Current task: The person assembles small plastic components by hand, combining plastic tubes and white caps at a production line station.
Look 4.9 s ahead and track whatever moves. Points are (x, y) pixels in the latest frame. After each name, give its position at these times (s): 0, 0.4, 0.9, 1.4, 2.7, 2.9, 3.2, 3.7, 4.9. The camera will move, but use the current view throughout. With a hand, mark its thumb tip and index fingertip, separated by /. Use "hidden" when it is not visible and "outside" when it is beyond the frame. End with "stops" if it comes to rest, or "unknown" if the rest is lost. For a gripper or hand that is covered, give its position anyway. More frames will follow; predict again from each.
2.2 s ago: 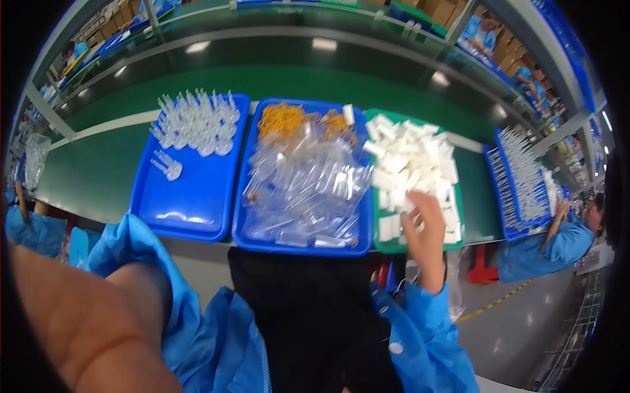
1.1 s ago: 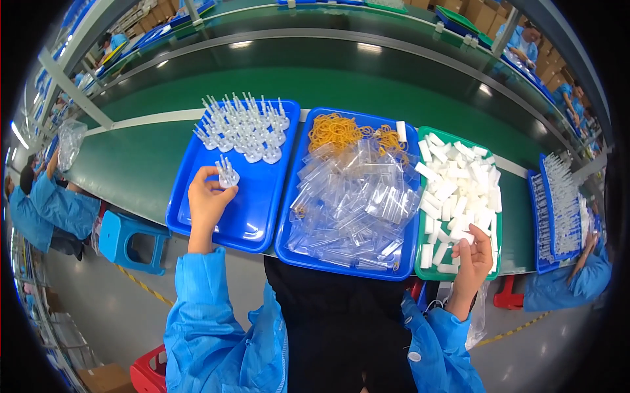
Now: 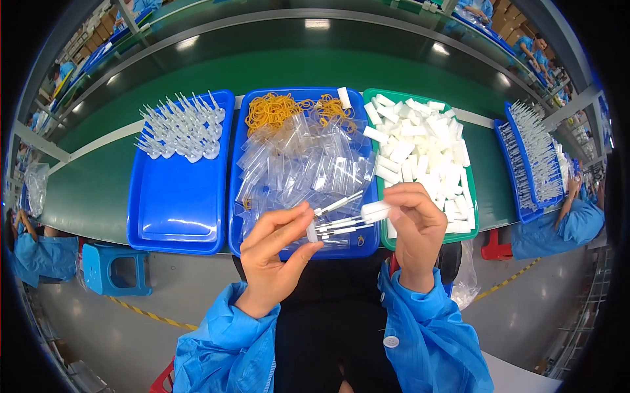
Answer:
clear plastic pronged holder: (327, 224) (320, 222) (329, 228) (325, 215) (311, 222) (318, 216) (325, 225) (317, 219) (330, 225)
white cap piece: (375, 211) (363, 212) (344, 225) (332, 217) (327, 224) (332, 222) (338, 231) (328, 224) (338, 229)
white cap piece: hidden hidden hidden hidden (403, 190) (374, 195) (357, 206) (324, 208) hidden
left hand: (315, 243)/(310, 210) (314, 242)/(308, 208) (328, 248)/(322, 216) (313, 235)/(306, 203) (310, 238)/(300, 214) (313, 237)/(300, 210) (319, 242)/(312, 219) (311, 238)/(304, 211) (320, 241)/(316, 222)
right hand: (390, 213)/(388, 198) (378, 217)/(373, 199) (362, 229)/(354, 211) (423, 203)/(422, 185) (414, 194)/(428, 188) (389, 199)/(402, 193) (374, 208)/(381, 195) (393, 206)/(399, 183) (414, 199)/(415, 187)

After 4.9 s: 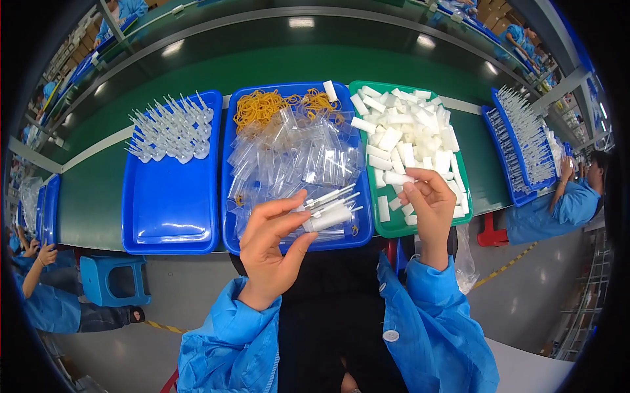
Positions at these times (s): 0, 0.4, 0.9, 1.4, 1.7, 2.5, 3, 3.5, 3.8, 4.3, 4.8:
clear plastic pronged holder: (322, 213) (321, 216) (323, 219) (324, 217) (312, 209) (298, 211) (313, 220) (322, 219) (315, 219) (321, 224) (323, 217)
white cap piece: (399, 179) (372, 192) (354, 208) (331, 213) hidden hidden hidden hidden hidden hidden hidden
white cap piece: hidden hidden hidden hidden hidden (418, 181) (365, 193) (333, 212) (321, 221) hidden hidden
left hand: (314, 232)/(308, 213) (313, 237)/(308, 220) (314, 236)/(311, 219) (316, 236)/(316, 214) (305, 230)/(296, 201) (300, 231)/(282, 198) (306, 242)/(295, 210) (312, 240)/(304, 208) (309, 238)/(298, 206) (314, 246)/(303, 216) (313, 241)/(302, 212)
right hand: (405, 186)/(406, 174) (382, 199)/(380, 184) (370, 204)/(373, 196) (348, 223)/(346, 209) (405, 209)/(401, 189) (416, 181)/(418, 176) (376, 198)/(371, 190) (351, 211)/(349, 197) (346, 224)/(339, 204) (396, 183)/(399, 164) (405, 183)/(407, 174)

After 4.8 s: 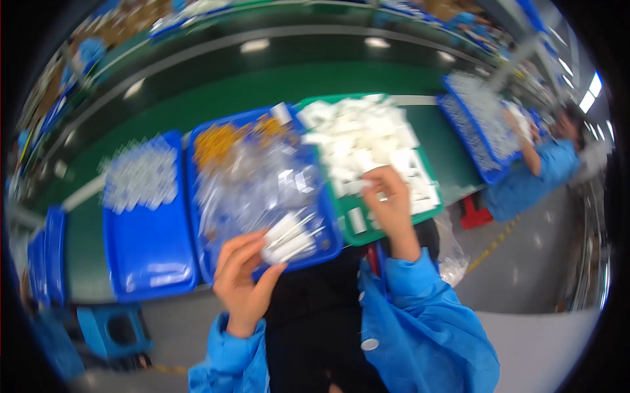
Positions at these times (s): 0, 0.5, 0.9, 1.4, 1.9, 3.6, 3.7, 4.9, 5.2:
clear plastic pronged holder: (285, 241) (287, 244) (292, 243) (300, 241) (298, 241) (239, 269) (242, 267) (266, 259) (265, 254)
white cap piece: (360, 186) (345, 200) (324, 221) (324, 222) (305, 234) hidden hidden hidden hidden
clear plastic sleeve: hidden hidden hidden hidden hidden (299, 235) (300, 234) (302, 254) (302, 254)
left hand: (281, 266)/(263, 241) (284, 267)/(267, 242) (289, 265)/(273, 245) (295, 263)/(281, 241) (293, 260)/(286, 239) (247, 281)/(224, 257) (249, 282)/(227, 258) (276, 270)/(264, 251) (273, 269)/(262, 255)
right hand: (363, 189)/(362, 180) (352, 202)/(349, 190) (337, 219)/(346, 211) (337, 222)/(338, 208) (320, 235)/(319, 221) (308, 245)/(309, 227) (310, 246)/(309, 228) (311, 272)/(301, 253) (311, 272)/(302, 255)

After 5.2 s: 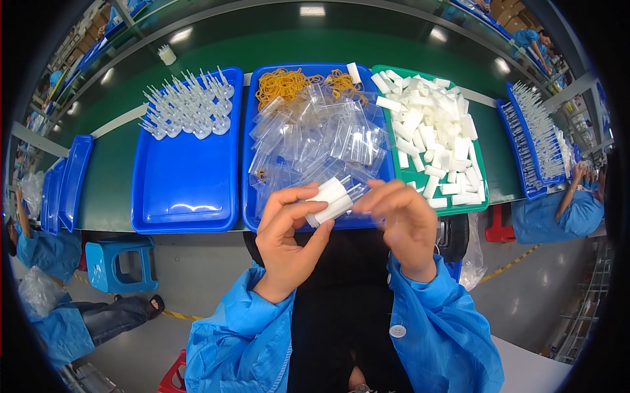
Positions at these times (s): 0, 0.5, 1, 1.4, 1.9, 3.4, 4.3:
clear plastic pronged holder: (328, 202) (319, 206) (314, 205) (314, 206) (319, 205) (336, 197) (303, 195)
clear plastic sleeve: (374, 208) (367, 212) (359, 232) (377, 201) (366, 207) (342, 192) hidden
left hand: (331, 220)/(327, 202) (330, 219)/(323, 199) (323, 219)/(314, 193) (325, 221)/(318, 199) (331, 220)/(325, 199) (339, 216)/(320, 184) (301, 214)/(293, 200)
right hand: (380, 229)/(373, 210) (372, 229)/(366, 206) (353, 245)/(354, 224) (377, 215)/(374, 191) (374, 206)/(379, 188) (325, 219)/(358, 168) (376, 145)/(384, 129)

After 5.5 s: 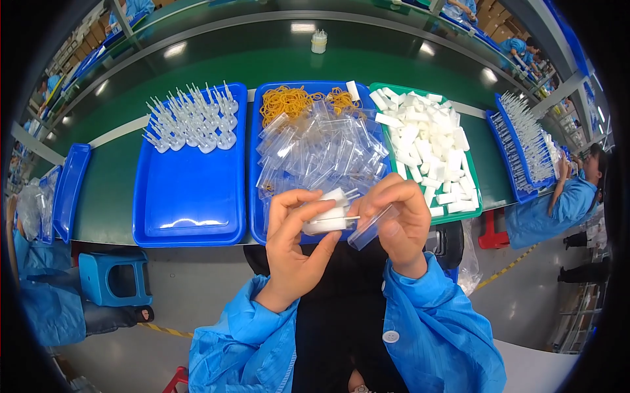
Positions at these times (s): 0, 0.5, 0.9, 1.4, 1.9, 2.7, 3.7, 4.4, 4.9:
clear plastic pronged holder: (326, 214) (345, 256) (335, 251) (328, 248) (305, 279) (320, 224) (343, 215) (332, 209) (325, 214)
clear plastic sleeve: (373, 227) (365, 190) (378, 194) (409, 224) (395, 216) (377, 205) (379, 217) (399, 203) (371, 201)
left hand: (335, 229)/(331, 206) (333, 216)/(337, 206) (340, 282)/(337, 269) (338, 261)/(333, 227) (303, 289)/(307, 264) (345, 238)/(316, 190) (339, 236)/(335, 203) (334, 232)/(336, 210) (327, 230)/(323, 202)
right hand: (391, 223)/(377, 197) (383, 181)/(373, 172) (392, 189)/(385, 178) (424, 219)/(417, 207) (415, 204)/(401, 204) (395, 190)/(384, 188) (353, 233)/(353, 199) (392, 205)/(395, 183) (377, 207)/(376, 186)

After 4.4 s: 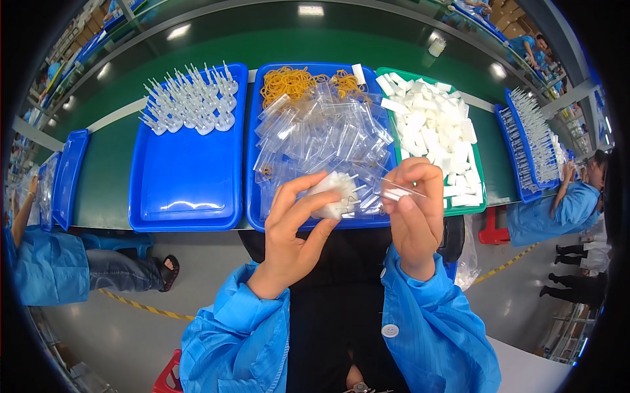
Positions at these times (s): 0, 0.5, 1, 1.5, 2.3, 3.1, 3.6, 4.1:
clear plastic pronged holder: (332, 196) (324, 200) (319, 197) (314, 195) (316, 197) (327, 191) (336, 191) (338, 192)
clear plastic sleeve: (402, 193) (373, 190) (366, 201) (360, 198) (358, 201) (361, 185) (354, 179) (353, 178)
left hand: (333, 219)/(335, 196) (325, 217)/(323, 187) (327, 217)/(325, 188) (327, 212)/(324, 185) (328, 209)/(326, 189) (326, 218)/(331, 188) (334, 213)/(331, 186) (337, 211)/(336, 184)
right hand: (394, 194)/(399, 172) (379, 195)/(379, 174) (376, 201)/(374, 176) (369, 202)/(368, 176) (366, 200)/(367, 175) (346, 203)/(381, 159) (322, 215)/(379, 150) (323, 214)/(376, 148)

